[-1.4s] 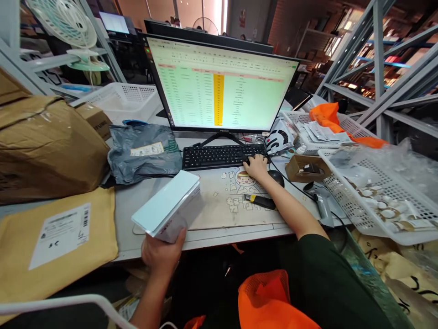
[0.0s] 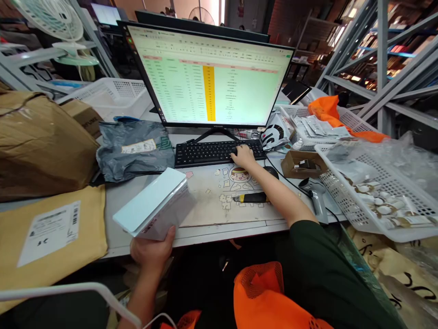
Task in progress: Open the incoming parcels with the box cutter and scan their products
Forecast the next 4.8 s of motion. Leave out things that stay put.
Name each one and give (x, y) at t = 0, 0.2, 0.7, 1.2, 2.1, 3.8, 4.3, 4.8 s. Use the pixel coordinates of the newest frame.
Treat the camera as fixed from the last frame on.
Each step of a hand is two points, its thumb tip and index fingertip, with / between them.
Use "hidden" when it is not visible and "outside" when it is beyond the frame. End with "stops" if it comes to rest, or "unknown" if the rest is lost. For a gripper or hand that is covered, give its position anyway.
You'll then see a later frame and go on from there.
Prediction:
light blue and white product box: (155, 206) (156, 206) (157, 203) (162, 201) (161, 199) hidden hidden hidden
yellow padded envelope: (49, 238) (49, 238) (49, 238) (49, 238) (49, 238) (86, 235) (99, 233) (192, 210)
gray barcode scanner: (316, 196) (316, 196) (316, 196) (316, 196) (316, 196) (320, 203) (296, 214) (249, 234)
left hand: (171, 224)/(149, 226) (171, 224)/(148, 227) (171, 225)/(149, 225) (170, 224)/(142, 220) (172, 222)/(138, 216) (41, 293)/(45, 287) (43, 318)/(69, 276) (171, 266)/(179, 240)
right hand: (232, 153)/(235, 149) (228, 150)/(233, 146) (236, 164)/(242, 156) (238, 164)/(241, 155) (240, 160)/(243, 147) (312, 221)/(320, 208) unknown

